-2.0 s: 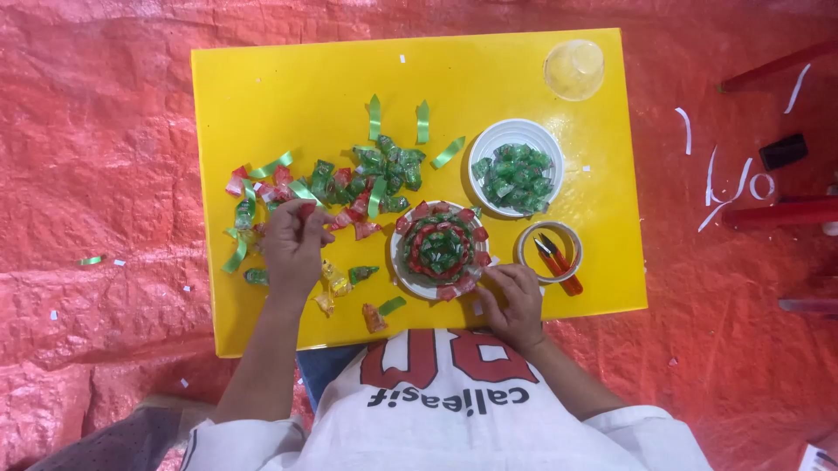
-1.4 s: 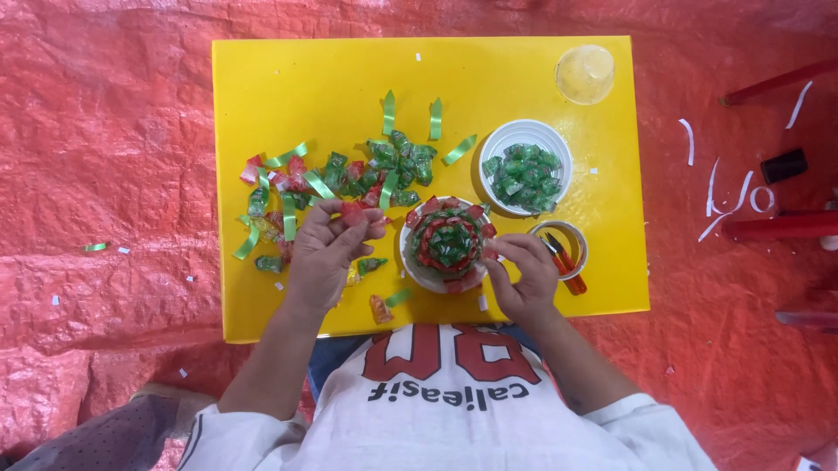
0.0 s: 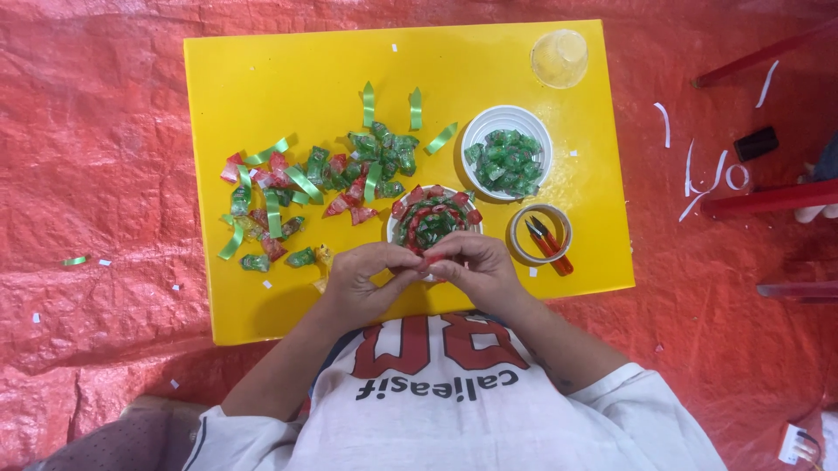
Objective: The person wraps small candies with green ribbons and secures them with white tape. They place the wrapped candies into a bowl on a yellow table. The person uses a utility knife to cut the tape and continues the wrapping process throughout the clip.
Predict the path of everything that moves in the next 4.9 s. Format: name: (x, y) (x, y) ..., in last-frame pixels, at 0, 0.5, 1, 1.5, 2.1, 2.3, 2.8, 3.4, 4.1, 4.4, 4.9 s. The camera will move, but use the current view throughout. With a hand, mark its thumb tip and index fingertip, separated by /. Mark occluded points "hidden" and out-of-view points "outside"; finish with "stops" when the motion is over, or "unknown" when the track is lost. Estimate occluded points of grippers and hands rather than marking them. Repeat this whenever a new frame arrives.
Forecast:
red wrapped candy: (429, 262) (434, 264) (439, 270) (469, 236) (465, 240) (456, 254) (445, 268) (444, 271) hidden hidden hidden
left hand: (419, 274)/(425, 265) (419, 273)/(425, 268) (427, 276)/(429, 267) (400, 268)/(396, 250) (408, 280)/(406, 275) (415, 270)/(413, 268) (437, 267)/(449, 274) stops
right hand: (428, 268)/(421, 255) (431, 271)/(427, 259) (433, 282)/(430, 265) (477, 237)/(464, 231) (481, 237)/(476, 231) (461, 259)/(464, 250) (452, 281)/(445, 279) (447, 277)/(446, 275) (443, 280)/(445, 270) stops

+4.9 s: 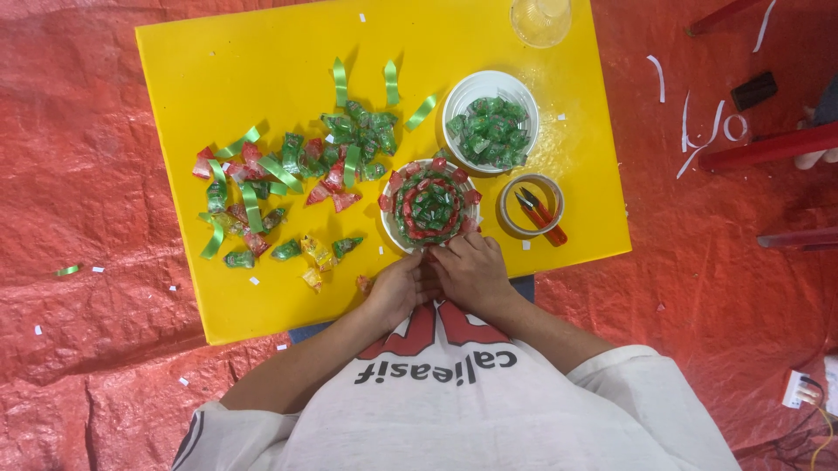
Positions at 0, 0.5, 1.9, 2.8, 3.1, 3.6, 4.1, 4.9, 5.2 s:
red wrapped candy: (346, 201) (346, 201) (375, 227) (410, 238) (416, 242) (401, 243) (364, 224) stops
left hand: (421, 246)/(437, 253) (416, 244)/(438, 259) (376, 241)/(367, 213) (402, 241)/(404, 233) (406, 245)/(408, 237) (324, 198)/(313, 186) (322, 197)/(310, 182) (330, 209)/(311, 184) (334, 209)/(317, 184)
right hand: (432, 261)/(433, 249) (432, 270)/(430, 259) (422, 240)/(415, 226) (421, 236)/(412, 232) (419, 244)/(412, 237) (399, 248)/(400, 237) (373, 255)/(363, 243) (402, 251)/(395, 239) (406, 252)/(394, 238)

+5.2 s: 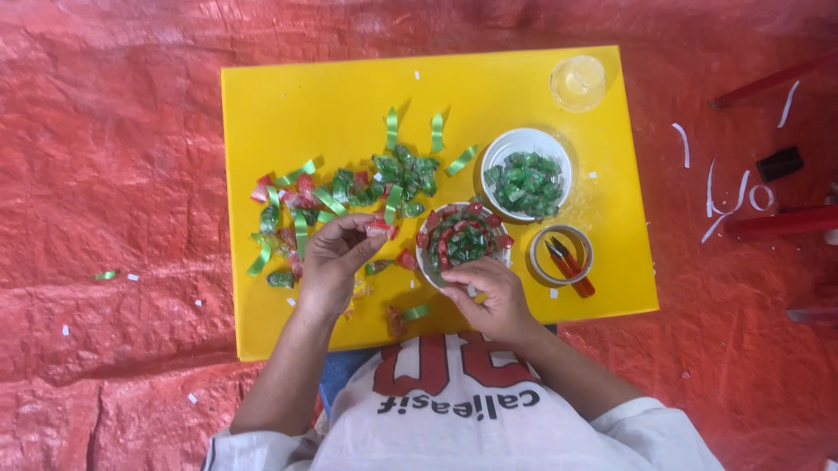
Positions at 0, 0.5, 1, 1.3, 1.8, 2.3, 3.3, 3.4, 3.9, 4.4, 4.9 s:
red wrapped candy: (381, 229) (379, 222) (386, 225) (389, 228) (420, 231) (453, 247) (500, 225) (490, 236) (468, 245) (468, 254) (478, 258)
left hand: (386, 241)/(373, 217) (377, 234)/(373, 216) (382, 237)/(375, 226) (389, 237)/(383, 228) (407, 227)/(419, 223) (440, 247)/(442, 249) (430, 248)/(433, 242) (437, 254)/(439, 247) (453, 250)/(455, 244) (457, 257)/(457, 249) (478, 269)/(473, 255)
right hand: (446, 288)/(438, 274) (444, 286)/(443, 272) (445, 285)/(445, 270) (453, 281)/(450, 266) (452, 273)/(457, 251) (455, 266)/(448, 251) (498, 229)/(493, 217) (487, 237)/(481, 234) (487, 242)/(470, 236) (479, 250)/(468, 253) (470, 264)/(465, 250)

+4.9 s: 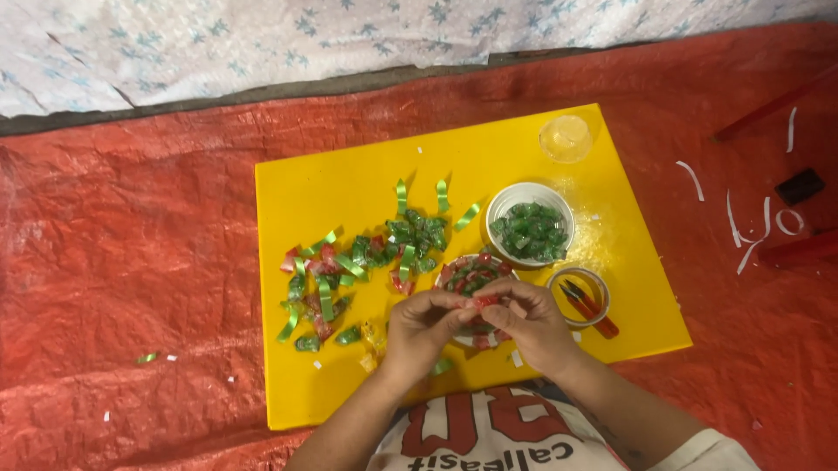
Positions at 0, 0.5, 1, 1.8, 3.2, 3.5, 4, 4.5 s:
red wrapped candy: (482, 302) (483, 303) (491, 310) (488, 308) (545, 304) (529, 325) (518, 291) (534, 284)
left hand: (487, 314)/(480, 301) (482, 319)/(479, 298) (473, 317)/(477, 312) (474, 313)/(479, 315) (430, 328)/(418, 307) (434, 322)/(424, 306) (429, 329)/(424, 317) (442, 335)/(445, 332)
right hand: (480, 310)/(474, 298) (482, 310)/(477, 301) (484, 321)/(480, 305) (485, 314)/(480, 306) (554, 301)/(544, 300) (541, 317)/(528, 324) (523, 283)/(515, 289) (540, 284)/(536, 277)

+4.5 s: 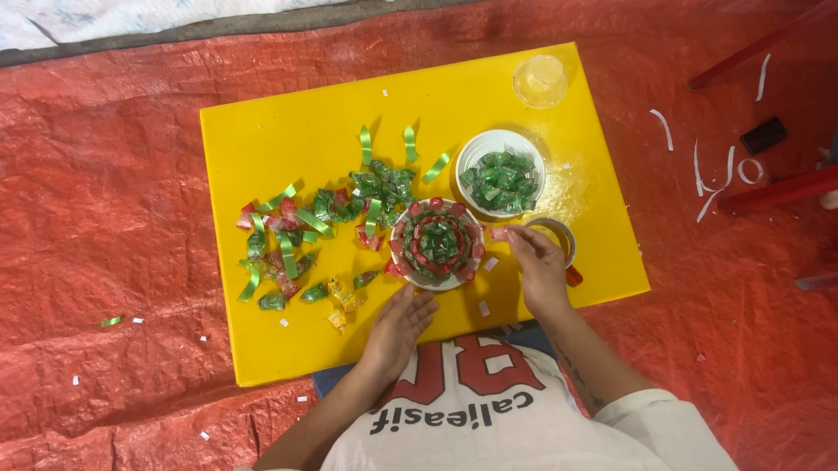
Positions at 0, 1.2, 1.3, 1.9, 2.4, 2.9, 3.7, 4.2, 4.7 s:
red wrapped candy: (501, 233) (454, 283) (454, 283) hidden hidden hidden hidden hidden hidden
left hand: (408, 286)/(414, 283) (437, 279)/(445, 286) (437, 279)/(446, 285) (438, 284)/(447, 289) (436, 284)/(446, 291) (440, 283)/(450, 293) (429, 313)/(434, 315) (369, 232)/(368, 227) (351, 224)/(354, 219)
right hand: (508, 232)/(504, 226) (464, 286)/(454, 286) (463, 285)/(455, 288) (459, 284)/(453, 285) (455, 288)/(454, 284) (455, 287)/(448, 283) (511, 271)/(504, 264) (497, 266)/(495, 258) (501, 272)/(499, 262)

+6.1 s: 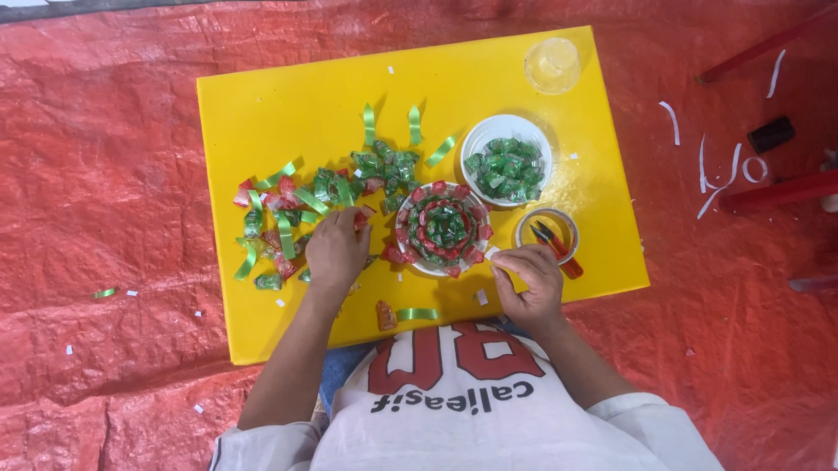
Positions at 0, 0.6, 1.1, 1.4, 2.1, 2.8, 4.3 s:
red wrapped candy: (363, 216) (346, 210) (374, 241) (392, 241) (422, 234) (435, 230) (486, 229)
red wrapped candy: hidden hidden (363, 239) (375, 245) (368, 238) (345, 214) (354, 216)
left hand: (366, 228)/(358, 217) (351, 225)/(353, 213) (368, 250)/(368, 224) (382, 260)/(378, 232) (372, 254)/(371, 222) (350, 222)/(344, 205) (382, 261)/(379, 242)
right hand: (493, 268)/(492, 261) (490, 262)/(487, 256) (387, 259)/(383, 215) (401, 251)/(392, 225) (425, 239)/(420, 213) (434, 244)/(432, 212) (479, 239)/(478, 210)

